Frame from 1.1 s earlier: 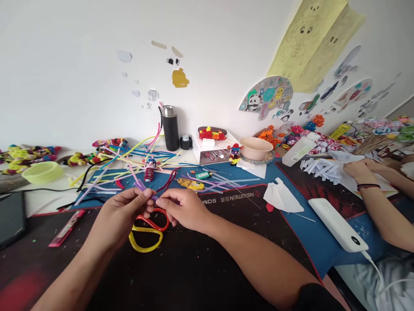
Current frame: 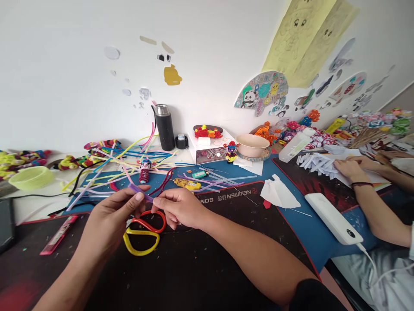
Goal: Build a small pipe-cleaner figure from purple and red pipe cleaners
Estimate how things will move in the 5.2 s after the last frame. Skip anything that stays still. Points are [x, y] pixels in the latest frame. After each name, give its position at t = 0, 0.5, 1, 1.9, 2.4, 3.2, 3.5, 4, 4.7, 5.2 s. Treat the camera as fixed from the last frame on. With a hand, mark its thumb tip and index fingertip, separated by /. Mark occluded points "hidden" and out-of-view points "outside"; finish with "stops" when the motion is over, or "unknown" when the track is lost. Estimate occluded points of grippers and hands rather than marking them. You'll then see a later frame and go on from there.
purple pipe cleaner: [145, 195] [134, 196] [138, 196] [136, 192] [133, 186] [136, 179] [154, 188] [155, 185] [154, 190] [155, 191]
left hand: [147, 195]/[146, 192] [151, 195]/[146, 194] [157, 198]/[153, 196] [138, 190]/[133, 190] [125, 187]/[121, 185] [123, 181]/[116, 185] [145, 187]/[140, 189] [143, 188]/[139, 192] [148, 188]/[145, 190] [151, 192]/[148, 193]
right hand: [150, 200]/[154, 213] [152, 199]/[152, 211] [155, 198]/[156, 213] [157, 192]/[155, 204] [161, 186]/[162, 199] [162, 182]/[159, 189] [156, 189]/[160, 196] [163, 180]/[166, 192] [162, 184]/[163, 198] [163, 183]/[160, 193]

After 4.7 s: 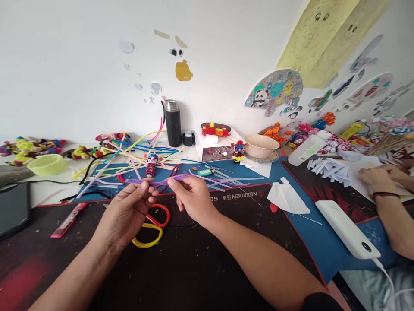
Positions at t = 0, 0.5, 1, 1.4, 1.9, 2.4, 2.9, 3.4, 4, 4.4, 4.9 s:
purple pipe cleaner: [159, 183] [161, 185] [160, 192] [160, 193] [155, 199] [155, 201] [150, 196] [151, 191] [154, 190] [149, 188] [151, 188]
left hand: [154, 181]/[150, 183] [156, 185]/[153, 186] [160, 190]/[157, 191] [162, 196]/[158, 199] [159, 194]/[155, 194] [162, 200]/[157, 198] [156, 189]/[151, 191] [156, 185]/[149, 190] [157, 187]/[151, 192] [150, 182]/[140, 189] [151, 182]/[143, 188]
right hand: [167, 178]/[167, 192] [169, 177]/[165, 187] [162, 181]/[166, 190] [154, 192]/[165, 200] [147, 203]/[160, 210] [148, 207]/[157, 213] [149, 199]/[159, 205] [152, 199]/[157, 206] [156, 194]/[164, 207] [149, 201]/[159, 204] [156, 196]/[163, 204]

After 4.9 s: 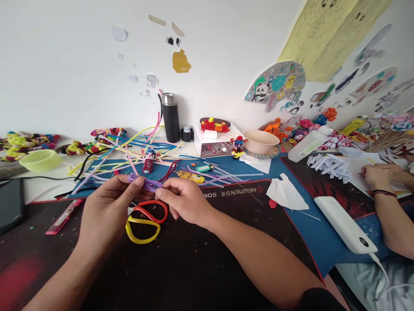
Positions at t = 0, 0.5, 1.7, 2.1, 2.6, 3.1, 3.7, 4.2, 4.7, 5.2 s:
right hand: [152, 192]/[160, 200] [154, 191]/[160, 200] [155, 181]/[154, 200] [156, 181]/[157, 199] [154, 183]/[157, 199] [154, 186]/[158, 199] [149, 198]/[154, 197] [154, 195]/[163, 204] [155, 188]/[156, 195] [155, 189]/[157, 200]

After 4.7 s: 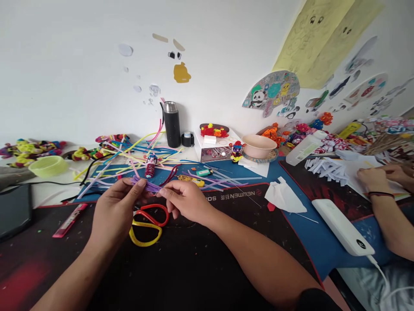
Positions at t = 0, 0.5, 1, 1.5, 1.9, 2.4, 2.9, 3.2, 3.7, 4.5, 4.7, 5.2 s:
purple pipe cleaner: [149, 187] [147, 186] [149, 188] [149, 192] [150, 194] [155, 191] [157, 192] [159, 190] [158, 187] [164, 188] [163, 189] [160, 193]
left hand: [148, 181]/[143, 186] [154, 185]/[148, 186] [157, 185]/[149, 186] unknown
right hand: [157, 191]/[158, 198] [157, 193]/[159, 203] [153, 199]/[162, 210] [153, 201]/[157, 212] [154, 198]/[157, 208] [159, 191]/[159, 200] [160, 192]/[163, 200] [165, 187]/[167, 198] [165, 184]/[166, 192] [162, 188]/[161, 193] [160, 191]/[159, 195] [160, 193]/[159, 193]

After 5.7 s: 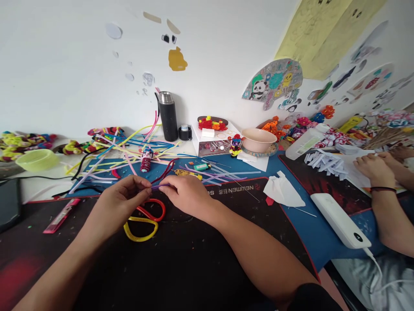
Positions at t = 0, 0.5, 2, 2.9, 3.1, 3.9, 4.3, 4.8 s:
purple pipe cleaner: [155, 187] [158, 189] [146, 193] [154, 187] [155, 187] stops
left hand: [157, 188]/[150, 188] [158, 192]/[154, 192] [151, 195]/[145, 196] [156, 191]/[152, 194] [157, 192]/[156, 195] [159, 196]/[162, 198] [162, 194]/[162, 185] [157, 185]/[155, 178]
right hand: [158, 187]/[158, 188] [158, 189]/[159, 191] [151, 200]/[152, 201] [155, 190]/[158, 197] [154, 191]/[157, 198] [151, 189]/[166, 200] [156, 180]/[165, 193] [153, 180]/[167, 195]

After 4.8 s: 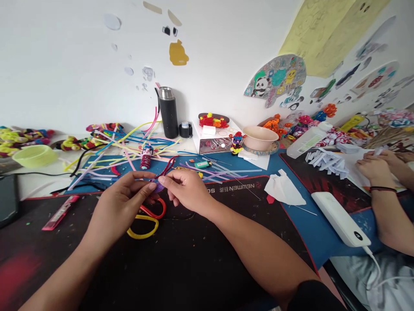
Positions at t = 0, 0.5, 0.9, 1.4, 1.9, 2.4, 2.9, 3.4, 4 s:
left hand: [158, 182]/[156, 175] [161, 191]/[164, 188] [158, 190]/[164, 187] [156, 183]/[156, 186] [158, 185]/[159, 189] [163, 188]/[162, 178] [156, 179]/[155, 179] [158, 181]/[154, 184] [158, 179]/[153, 185]
right hand: [153, 178]/[168, 193] [155, 178]/[166, 192] [154, 178]/[167, 193] [159, 174]/[165, 185] [158, 183]/[161, 189] [156, 184]/[158, 190] [154, 176]/[163, 185] [154, 177]/[163, 189] [155, 175]/[163, 185]

